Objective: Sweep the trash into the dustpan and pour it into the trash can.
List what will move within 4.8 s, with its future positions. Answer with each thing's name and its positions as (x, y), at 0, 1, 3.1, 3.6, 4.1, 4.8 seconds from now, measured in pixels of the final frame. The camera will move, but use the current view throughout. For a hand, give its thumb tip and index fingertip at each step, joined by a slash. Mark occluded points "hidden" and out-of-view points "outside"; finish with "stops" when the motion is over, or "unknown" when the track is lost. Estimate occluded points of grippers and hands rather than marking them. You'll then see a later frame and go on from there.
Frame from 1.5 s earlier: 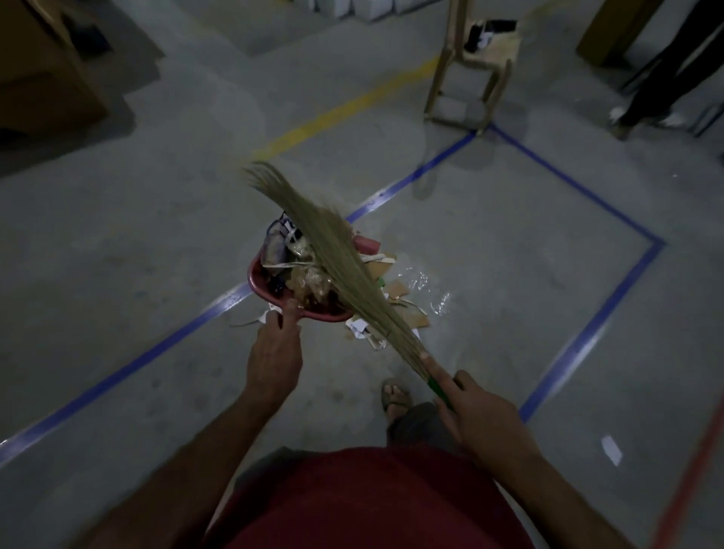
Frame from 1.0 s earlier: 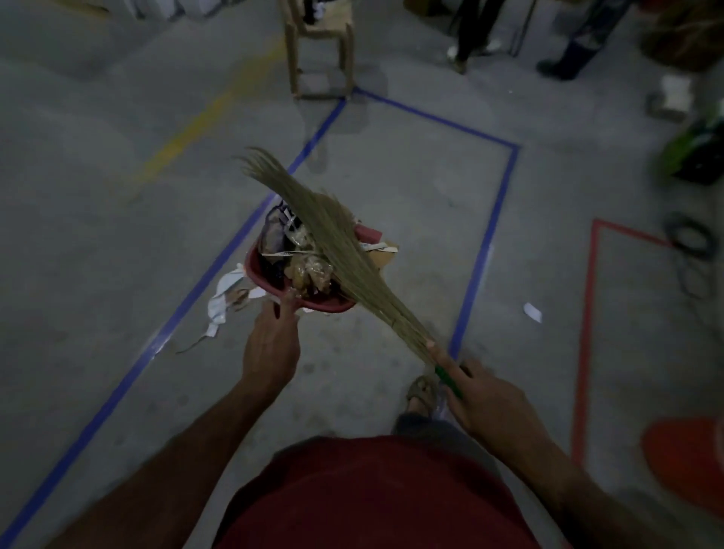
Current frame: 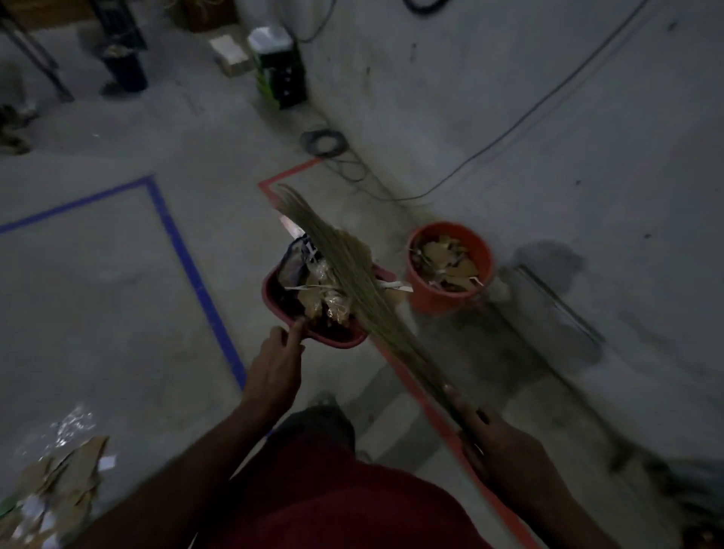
red plastic dustpan: (319, 303) (445, 217) (444, 243) (450, 237) (468, 231) (378, 352)
grass broom with green handle: (379, 317) (491, 225) (495, 242) (528, 223) (524, 195) (411, 302)
bunch of crumpled wrappers and mixed trash: (322, 283) (424, 245) (449, 261) stops
left hand: (301, 354)/(304, 324) (423, 248)/(432, 229) (437, 266)/(434, 254) (439, 262)/(438, 249) (467, 268)/(463, 253) (412, 403)/(388, 385)
right hand: (462, 447)/(453, 385) (550, 312)/(546, 271) (536, 271)/(530, 259) (581, 275)/(578, 249) (590, 251)/(580, 223) (508, 314)/(483, 288)

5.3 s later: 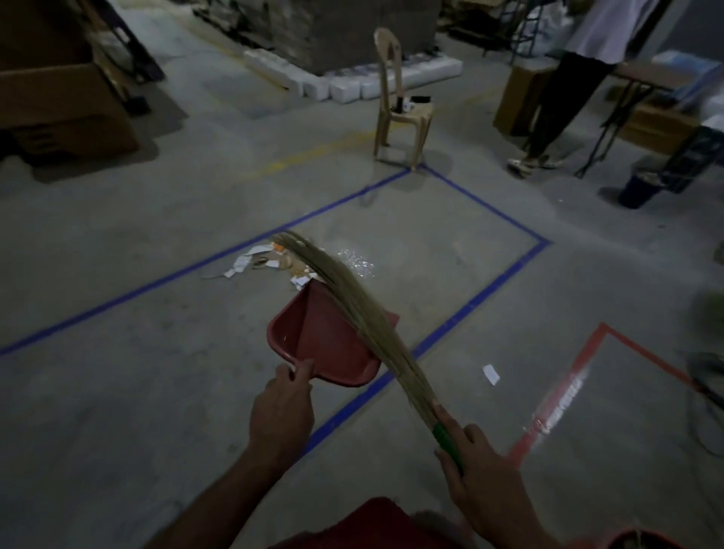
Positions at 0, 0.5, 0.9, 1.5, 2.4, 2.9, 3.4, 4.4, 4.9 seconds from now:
red plastic dustpan: (326, 335) (253, 285) (237, 232) (189, 221) (205, 242) (214, 254) (237, 252) stops
grass broom with green handle: (379, 334) (303, 260) (287, 199) (253, 183) (234, 225) (274, 244) (302, 247) (308, 233) (315, 226)
pile of cardboard and paper scraps: (288, 264) (288, 264) (288, 264) (288, 264) (288, 264) (288, 264) (305, 257) stops
long white paper strip: (246, 259) (246, 259) (246, 259) (246, 259) (246, 259) (261, 245) (267, 256) stops
left hand: (305, 393)/(309, 369) (245, 334)/(245, 318) (237, 272)/(233, 261) (180, 248)/(179, 241) (204, 256)/(202, 251) (208, 265)/(207, 262) (223, 264)/(226, 258) (224, 264)/(230, 258) (225, 257)/(227, 254)
right hand: (436, 455)/(441, 401) (363, 334)/(357, 294) (345, 248)/(339, 217) (294, 221)/(292, 201) (255, 236)/(253, 234) (281, 250)/(283, 251) (318, 261)/(322, 256) (329, 237)/(329, 238) (318, 243)/(323, 234)

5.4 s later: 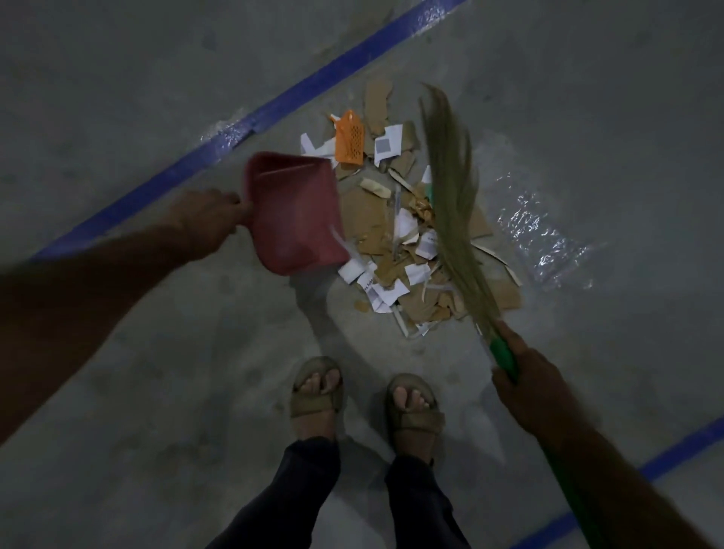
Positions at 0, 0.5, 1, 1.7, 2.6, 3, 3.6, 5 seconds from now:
red plastic dustpan: (294, 213) (351, 251) (369, 296) (393, 351) hidden hidden hidden outside
grass broom with green handle: (468, 272) (447, 286) (496, 295) (480, 427) hidden hidden hidden hidden
pile of cardboard and paper scraps: (405, 243) (422, 251) (416, 257) (403, 297) (518, 454) outside hidden outside
left hand: (229, 228)/(248, 215) (301, 286)/(315, 265) (317, 320)/(337, 300) (349, 420)/(366, 374) unknown
right hand: (493, 368)/(503, 314) (479, 402)/(488, 346) (533, 417)/(538, 368) outside unknown

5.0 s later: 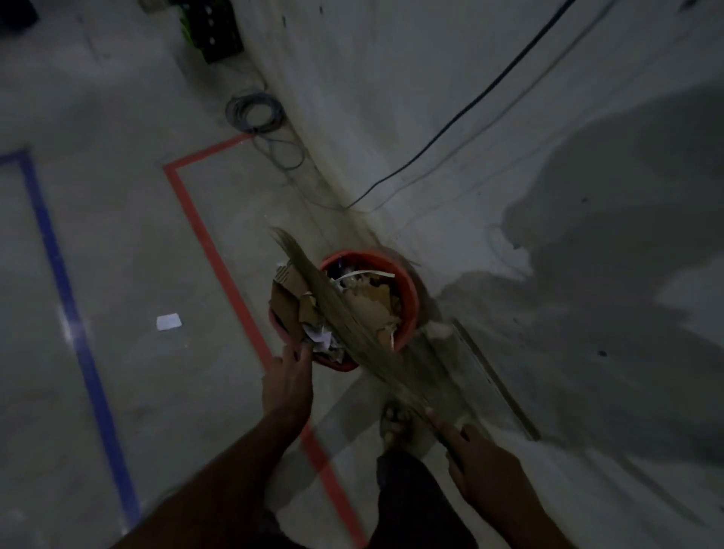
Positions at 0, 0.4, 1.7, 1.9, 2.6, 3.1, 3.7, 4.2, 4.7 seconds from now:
red plastic dustpan: (319, 326) (352, 310) (319, 347) (311, 347) (229, 353) (53, 488) outside outside outside
grass broom with green handle: (362, 342) (435, 321) (402, 328) (396, 330) (310, 334) (135, 409) outside outside outside
pile of cardboard and paper scraps: (334, 308) (363, 307) (356, 303) (356, 303) (356, 303) (356, 303) (356, 303) hidden hidden
left hand: (299, 383)/(306, 358) (350, 343)/(350, 325) (298, 406)/(301, 378) (284, 402)/(289, 374) (218, 440)/(218, 406) outside/(81, 542) outside outside outside
right hand: (455, 477)/(431, 410) (497, 391)/(491, 363) unknown

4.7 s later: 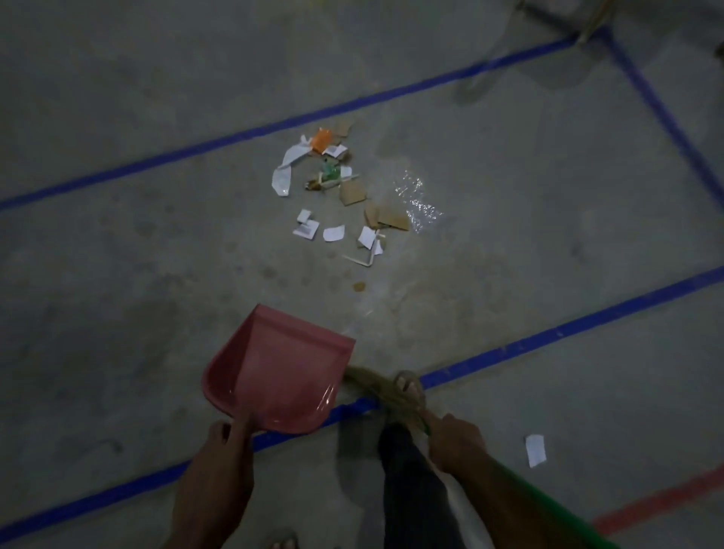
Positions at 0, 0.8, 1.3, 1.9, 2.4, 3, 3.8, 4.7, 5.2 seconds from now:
red plastic dustpan: (281, 370) (249, 278) (228, 268) (270, 225) (276, 222) (289, 224) (236, 173) (224, 161) (260, 141)
grass broom with green handle: (407, 408) (342, 271) (353, 219) (431, 232) (392, 196) (403, 190) (346, 149) (325, 140) (360, 165)
clear plastic wrapper: (415, 201) (415, 201) (415, 201) (410, 193) (334, 149) (346, 160) stops
left hand: (248, 455)/(255, 413) (243, 336)/(238, 312) (212, 314)/(211, 292) (251, 267)/(254, 243) (260, 260)/(258, 243) (274, 262)/(277, 241) (219, 209)/(218, 193) (191, 184)/(201, 172) (230, 146)/(240, 145)
right hand: (427, 431)/(424, 416) (384, 313)/(380, 290) (373, 262)/(381, 248) (427, 261)/(443, 251) (421, 253)/(424, 229) (441, 210)/(436, 197) (392, 193)/(390, 173) (349, 167)/(356, 158) (365, 199)/(376, 185)

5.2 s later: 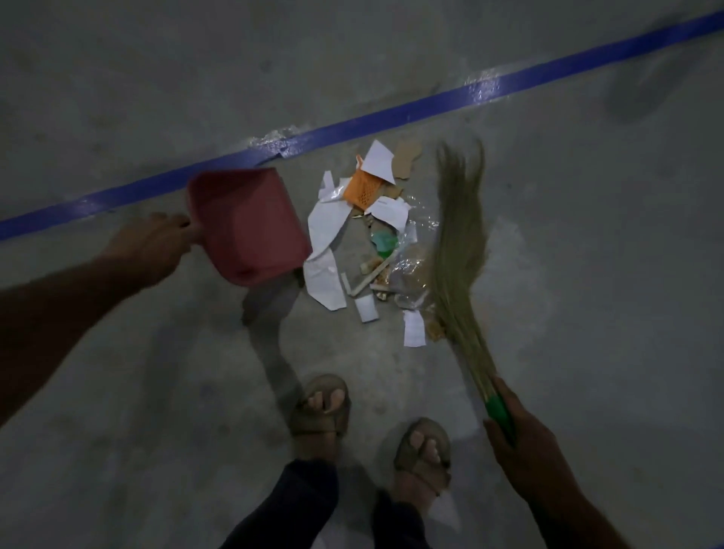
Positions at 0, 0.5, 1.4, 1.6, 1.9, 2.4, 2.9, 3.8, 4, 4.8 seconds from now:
red plastic dustpan: (247, 224) (354, 261) outside hidden hidden hidden hidden hidden hidden hidden
grass broom with green handle: (462, 306) (427, 310) hidden hidden hidden hidden hidden hidden hidden hidden
long white paper strip: (324, 243) (368, 239) (277, 364) (207, 423) outside hidden hidden hidden outside outside
orange wrapper: (362, 188) (372, 183) (425, 121) (447, 90) (548, 97) hidden hidden hidden hidden hidden
clear plastic wrapper: (409, 266) (436, 275) (543, 378) (558, 463) outside hidden hidden hidden outside hidden
left hand: (180, 249)/(203, 240) (307, 287)/(320, 271) outside unknown
right hand: (484, 418)/(501, 372) (455, 423)/(464, 369) unknown

